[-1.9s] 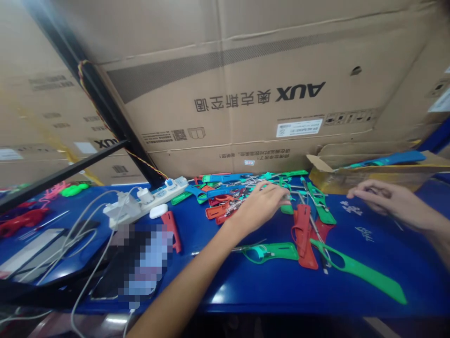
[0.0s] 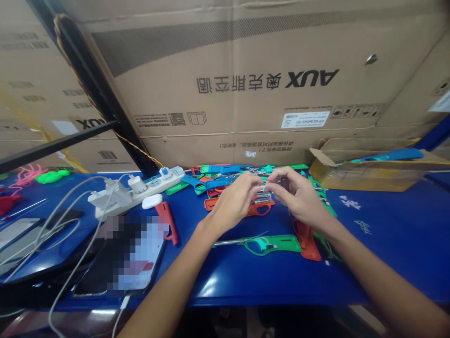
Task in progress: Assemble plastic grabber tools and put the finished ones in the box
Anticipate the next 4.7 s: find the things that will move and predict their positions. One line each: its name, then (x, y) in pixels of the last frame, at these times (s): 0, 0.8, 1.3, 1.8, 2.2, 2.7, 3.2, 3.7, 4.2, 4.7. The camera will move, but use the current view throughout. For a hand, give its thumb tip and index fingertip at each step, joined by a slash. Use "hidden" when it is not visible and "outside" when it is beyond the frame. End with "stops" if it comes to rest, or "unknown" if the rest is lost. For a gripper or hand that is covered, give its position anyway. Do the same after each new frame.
green tool body with metal rod: (259, 244) (259, 244) (259, 244) (259, 244) (259, 244) (259, 244) (260, 244) (259, 266) stops
small black-handled screwdriver: (284, 184) (291, 191) (287, 190) (289, 187) (298, 184) (285, 239) (331, 267) (301, 267) (305, 273) (304, 271)
small white plastic part: (264, 186) (266, 188) (263, 187) (264, 185) (276, 182) (261, 213) (292, 236) (273, 252) (273, 256) (270, 256)
left hand: (260, 188)/(264, 186) (261, 189)/(267, 189) (261, 184)/(264, 184) (263, 183)/(266, 183) (270, 186)/(270, 183) (258, 219)/(270, 205) (273, 253)/(262, 229) (268, 262)/(261, 252) (264, 251)/(265, 254) (262, 260)/(265, 262)
right hand: (268, 185)/(270, 183) (271, 189)/(277, 196) (265, 189)/(260, 180) (267, 185)/(262, 178) (274, 184)/(271, 166) (262, 233)/(246, 224) (312, 246)/(302, 232) (291, 263)/(284, 253) (292, 268)/(285, 259) (289, 268)/(281, 257)

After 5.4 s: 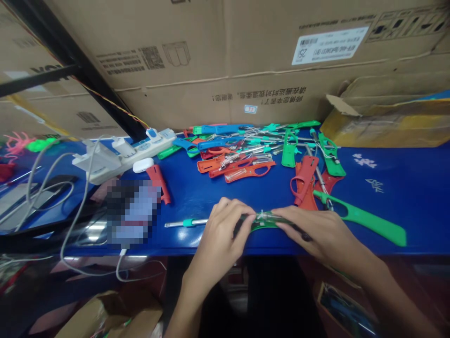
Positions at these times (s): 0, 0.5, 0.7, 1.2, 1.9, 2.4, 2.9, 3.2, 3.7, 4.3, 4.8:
green tool body with metal rod: (256, 223) (254, 226) (255, 225) (256, 227) (258, 230) (257, 231) (248, 229) (246, 230) (245, 221) (245, 218) (242, 218)
left hand: (254, 217)/(257, 222) (256, 219)/(259, 224) (255, 219)/(259, 225) (258, 223)/(261, 227) (257, 223)/(262, 223) (258, 226)/(262, 228) (251, 230)/(249, 211) (247, 243)/(244, 224) (244, 231)/(241, 213) (243, 229)/(240, 211) (242, 228)/(228, 201)
right hand: (283, 225)/(271, 217) (286, 226)/(273, 218) (284, 226)/(272, 218) (287, 227)/(273, 221) (291, 221)/(276, 213) (289, 226)/(274, 217) (284, 222)/(275, 214) (285, 227)/(276, 219) (283, 222)/(271, 215) (282, 223)/(268, 210) (292, 228)/(284, 219)

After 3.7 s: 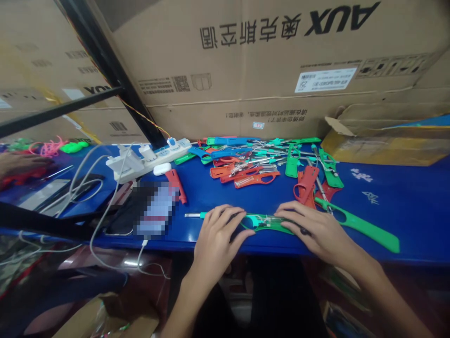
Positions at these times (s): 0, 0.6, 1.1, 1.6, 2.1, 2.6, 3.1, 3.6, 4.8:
long green plastic handle cover: (359, 223) (359, 223) (359, 223) (359, 223) (359, 223) (359, 223) (364, 226) (295, 219) (289, 205)
small black-handled screwdriver: (302, 229) hidden hidden hidden hidden hidden (405, 244) (331, 231) (325, 224)
left hand: (252, 231)/(250, 215) (251, 228)/(248, 213) (250, 227)/(239, 202) (236, 222)/(241, 221) (235, 216)/(239, 213) (238, 218)/(242, 221) (241, 218)/(246, 219) (242, 219)/(246, 211) (265, 233)/(261, 219)
right hand: (287, 224)/(276, 218) (286, 225)/(274, 213) (295, 228)/(288, 221) (299, 231)/(288, 225) (289, 237)/(283, 227) (326, 238)/(316, 223) (376, 244)/(363, 224) (305, 233)/(296, 219) (299, 216)/(296, 202)

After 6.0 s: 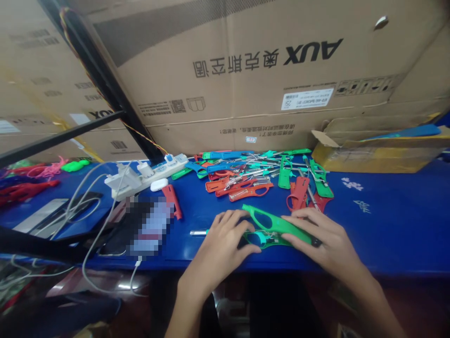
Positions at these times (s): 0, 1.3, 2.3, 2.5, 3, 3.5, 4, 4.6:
green tool body with metal rod: (253, 239) (253, 239) (251, 241) (245, 250) (242, 241) (225, 228) (240, 220) (245, 227)
long green plastic handle cover: (278, 223) (270, 233) (272, 247) (273, 272) (278, 290) (256, 291) (269, 258) (267, 237)
small black-handled screwdriver: (314, 241) (305, 247) hidden hidden (316, 308) (291, 309) (311, 290) (304, 250)
left hand: (261, 251)/(255, 235) (240, 235)/(244, 230) (239, 237)/(244, 237) (237, 247)/(242, 241) (224, 241)/(257, 233) (208, 218)/(238, 223) (228, 213)/(247, 208) (244, 231)/(244, 241)
right hand: (287, 234)/(284, 221) (281, 242)/(276, 232) (283, 244)/(278, 238) (290, 272)/(283, 260) (281, 291)/(274, 285) (261, 285)/(261, 291) (281, 267)/(275, 251) (279, 245)/(276, 233)

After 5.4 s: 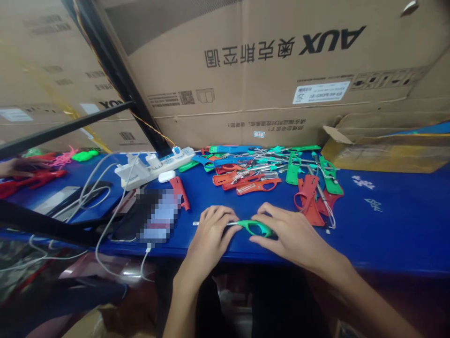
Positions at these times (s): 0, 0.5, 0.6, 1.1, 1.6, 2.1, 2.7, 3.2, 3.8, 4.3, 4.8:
green tool body with metal rod: (249, 227) (251, 228) (252, 229) (254, 229) (255, 228) (251, 224) (261, 228) (255, 228) stops
long green plastic handle cover: (263, 228) (266, 214) (287, 208) (386, 217) (413, 236) stops
short green plastic handle cover: (292, 171) (292, 171) (292, 171) (292, 171) (292, 171) (296, 163) (285, 232) (276, 222) (269, 224) stops
small black-handled screwdriver: (294, 231) (283, 222) (309, 220) (408, 229) hidden hidden hidden hidden hidden hidden hidden
left hand: (240, 226)/(241, 223) (242, 226)/(241, 225) (241, 226)/(241, 224) (244, 230)/(245, 225) (240, 227)/(243, 224) (238, 223)/(240, 225) (255, 235)/(271, 213) (249, 233)/(254, 207) (240, 225)/(243, 221) stops
right hand: (253, 238)/(252, 223) (259, 221)/(260, 212) (279, 214)/(280, 201) (374, 223)/(378, 217) (313, 176)/(313, 179) (294, 174)/(295, 174) (311, 246)/(310, 250) (305, 233)/(296, 212) (294, 231)/(284, 213) stops

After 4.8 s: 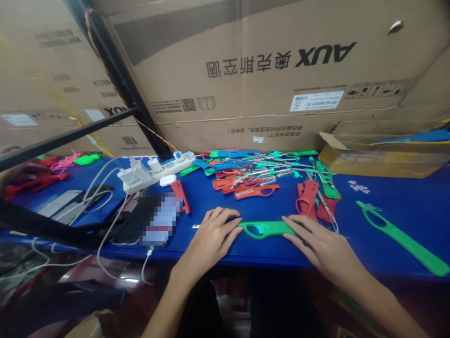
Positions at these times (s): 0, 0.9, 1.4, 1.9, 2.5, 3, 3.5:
green tool body with metal rod: (252, 230) (250, 229) (251, 225) (261, 214) (242, 237) (280, 266) (277, 274)
short green plastic handle cover: (269, 228) (268, 228) (271, 226) (286, 226) (262, 273) (272, 280) (267, 301)
small black-handled screwdriver: hidden (299, 242) (307, 246) (318, 252) (310, 322) (343, 234) (322, 236)
left hand: (241, 228)/(246, 223) (238, 223)/(241, 221) (249, 229)/(255, 213) (259, 222)/(273, 203) (239, 230)/(261, 241) (289, 270)/(291, 297) (293, 281)/(291, 296)
right hand: (291, 235)/(283, 218) (278, 232)/(277, 219) (291, 231)/(286, 220) (296, 239)/(291, 228) (273, 304)/(267, 286) (313, 214)/(293, 211) (293, 234)/(283, 232)

